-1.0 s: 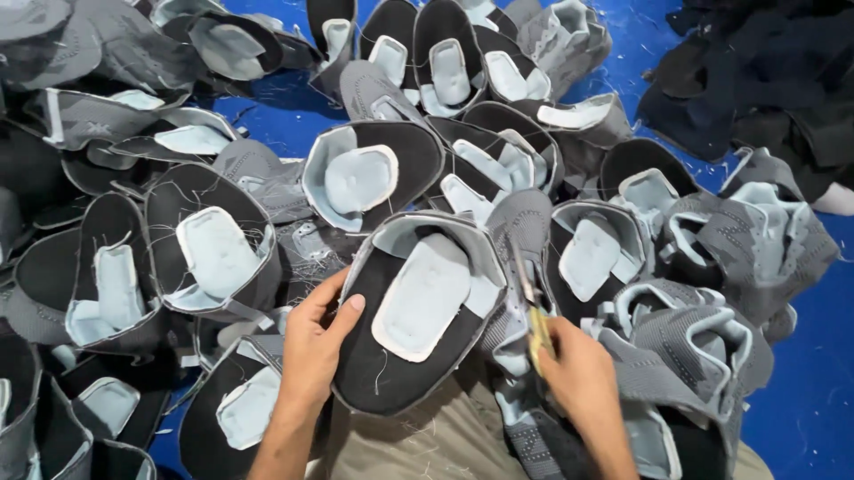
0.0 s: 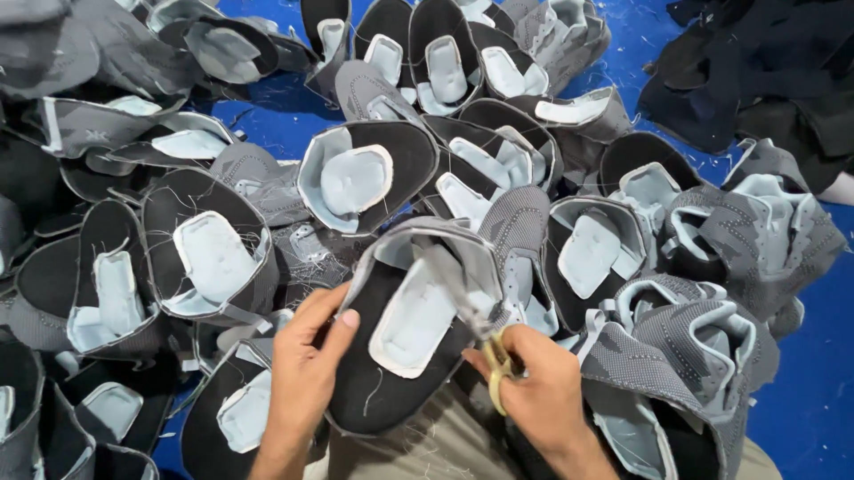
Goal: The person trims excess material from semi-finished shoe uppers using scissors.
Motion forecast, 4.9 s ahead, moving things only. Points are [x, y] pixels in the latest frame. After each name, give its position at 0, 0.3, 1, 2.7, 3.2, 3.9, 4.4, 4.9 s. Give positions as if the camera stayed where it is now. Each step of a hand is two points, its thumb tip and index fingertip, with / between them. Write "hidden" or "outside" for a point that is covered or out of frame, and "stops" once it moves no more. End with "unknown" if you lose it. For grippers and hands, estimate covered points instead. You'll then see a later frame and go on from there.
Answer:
yellow-handled scissors: [488, 341] [478, 346] [459, 388] hidden hidden hidden [515, 385] [502, 334]
gray shoe upper with black lining: [407, 324] [335, 270] [404, 259] hidden hidden hidden hidden hidden
gray knit shoe upper with pale blue collar: [520, 260] [520, 260] [520, 260] [520, 260] [520, 260] [520, 261] [503, 256] [455, 289]
left hand: [352, 316]/[355, 287] [270, 296]/[259, 266] [323, 285]/[308, 258] unknown
right hand: [473, 360]/[501, 357] [470, 376]/[501, 375] [444, 417]/[457, 399] outside outside [793, 468]/[798, 454] [487, 410]/[490, 403] [486, 347]/[476, 356]

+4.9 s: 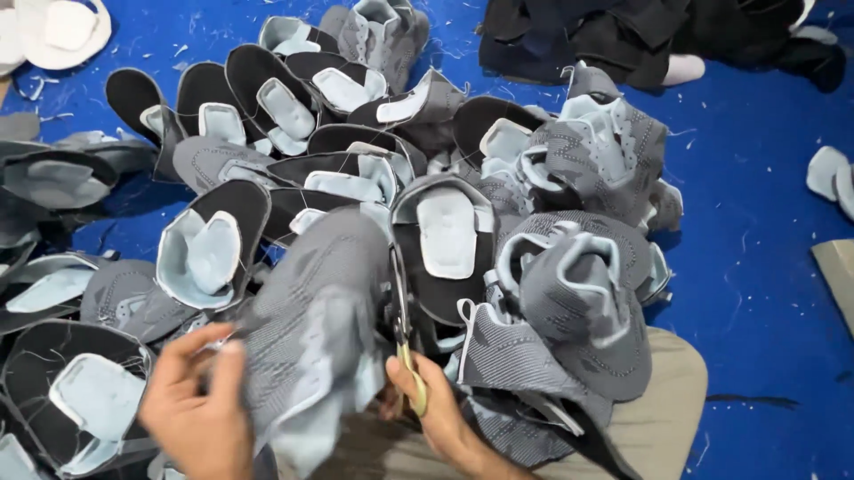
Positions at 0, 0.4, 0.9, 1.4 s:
yellow-handled scissors: [404, 344] [415, 401] [435, 341] [392, 441]
gray knit shoe upper with pale blue collar: [314, 333] [147, 353] [313, 329] [316, 328]
left hand: [243, 344]/[231, 327] [33, 459]/[34, 441] [363, 420]/[364, 399] [298, 367]/[275, 352]
right hand: [389, 365]/[390, 375] [412, 426]/[412, 430] [412, 377]/[418, 371] [413, 476]/outside

